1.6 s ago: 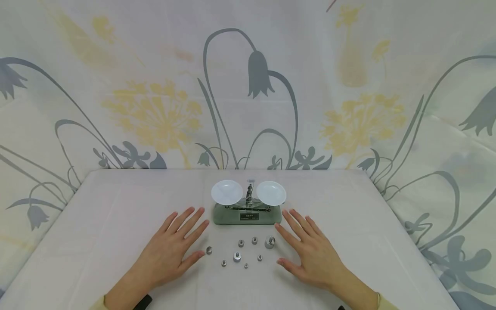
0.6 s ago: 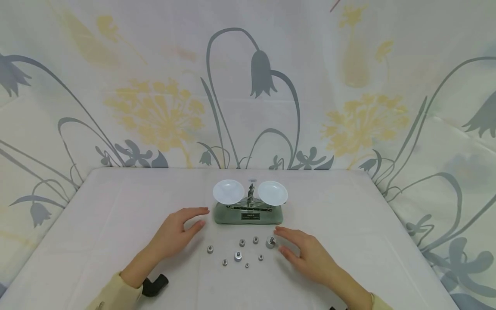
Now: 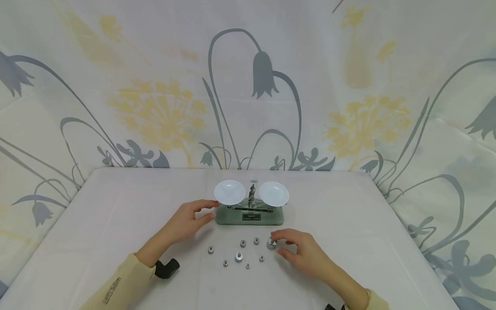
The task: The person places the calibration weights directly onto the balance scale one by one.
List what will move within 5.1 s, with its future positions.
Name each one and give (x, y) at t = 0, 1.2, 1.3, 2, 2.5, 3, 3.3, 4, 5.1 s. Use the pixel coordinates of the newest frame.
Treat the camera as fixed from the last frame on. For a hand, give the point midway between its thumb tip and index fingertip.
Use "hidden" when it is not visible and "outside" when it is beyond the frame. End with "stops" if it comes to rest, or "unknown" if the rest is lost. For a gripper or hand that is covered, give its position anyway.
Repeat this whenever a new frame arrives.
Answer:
large silver calibration weight: (271, 245) (272, 243) (272, 243) (271, 244) (272, 244) (274, 242) (277, 238) (280, 223) (277, 192)
right hand: (276, 243) (272, 242) (273, 242) (272, 243) (271, 243) (274, 240) (277, 237) (280, 222) (277, 193)

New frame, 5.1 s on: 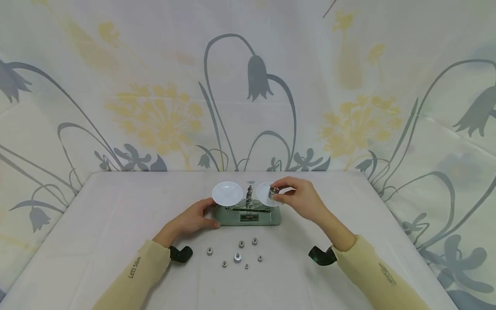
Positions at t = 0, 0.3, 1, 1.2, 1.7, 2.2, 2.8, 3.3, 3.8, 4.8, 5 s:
right hand: (274, 193) (269, 188) (265, 189) (265, 190) (268, 188) (273, 188) (280, 199) (277, 214) (269, 229) (257, 260) (258, 261)

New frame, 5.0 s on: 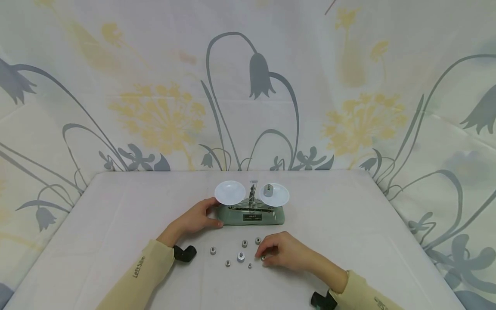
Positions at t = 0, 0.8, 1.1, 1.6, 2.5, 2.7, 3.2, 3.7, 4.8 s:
small silver calibration weight: (263, 257) (263, 257) (265, 256) (269, 249) (277, 228) (280, 223) (285, 210) (286, 200) (280, 191)
right hand: (261, 261) (264, 260) (266, 258) (270, 250) (278, 230) (280, 225) (284, 211) (287, 201) (281, 191)

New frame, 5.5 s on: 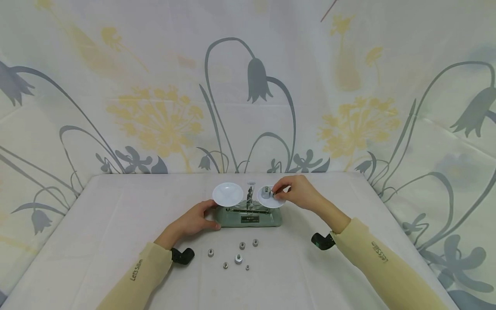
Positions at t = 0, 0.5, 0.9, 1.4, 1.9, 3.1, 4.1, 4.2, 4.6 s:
right hand: (276, 195) (279, 192) (285, 192) (290, 200) (285, 215) (258, 240) stops

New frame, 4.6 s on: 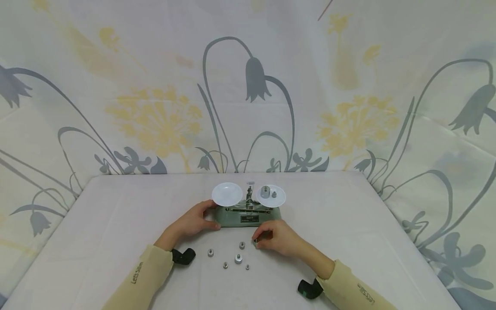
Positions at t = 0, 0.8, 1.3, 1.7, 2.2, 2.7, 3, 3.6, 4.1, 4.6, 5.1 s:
medium silver calibration weight: (256, 241) (259, 238) (262, 233) (265, 227) (271, 216) (278, 202) (281, 197) stops
right hand: (257, 242) (262, 239) (264, 233) (265, 228) (272, 215) (279, 202) (281, 198) (281, 196) (280, 198) (279, 198) (283, 193)

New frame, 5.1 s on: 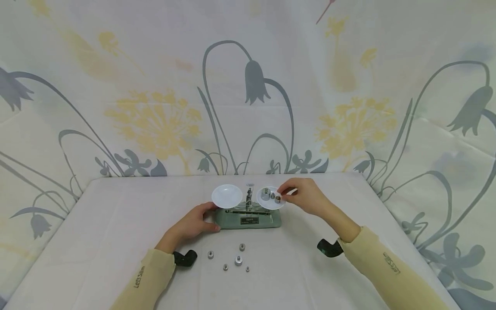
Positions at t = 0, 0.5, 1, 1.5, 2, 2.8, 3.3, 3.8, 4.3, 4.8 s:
right hand: (283, 195) (281, 201) (270, 218) (260, 229) (253, 236) (245, 246) (245, 248) (243, 249) (243, 247) (246, 243)

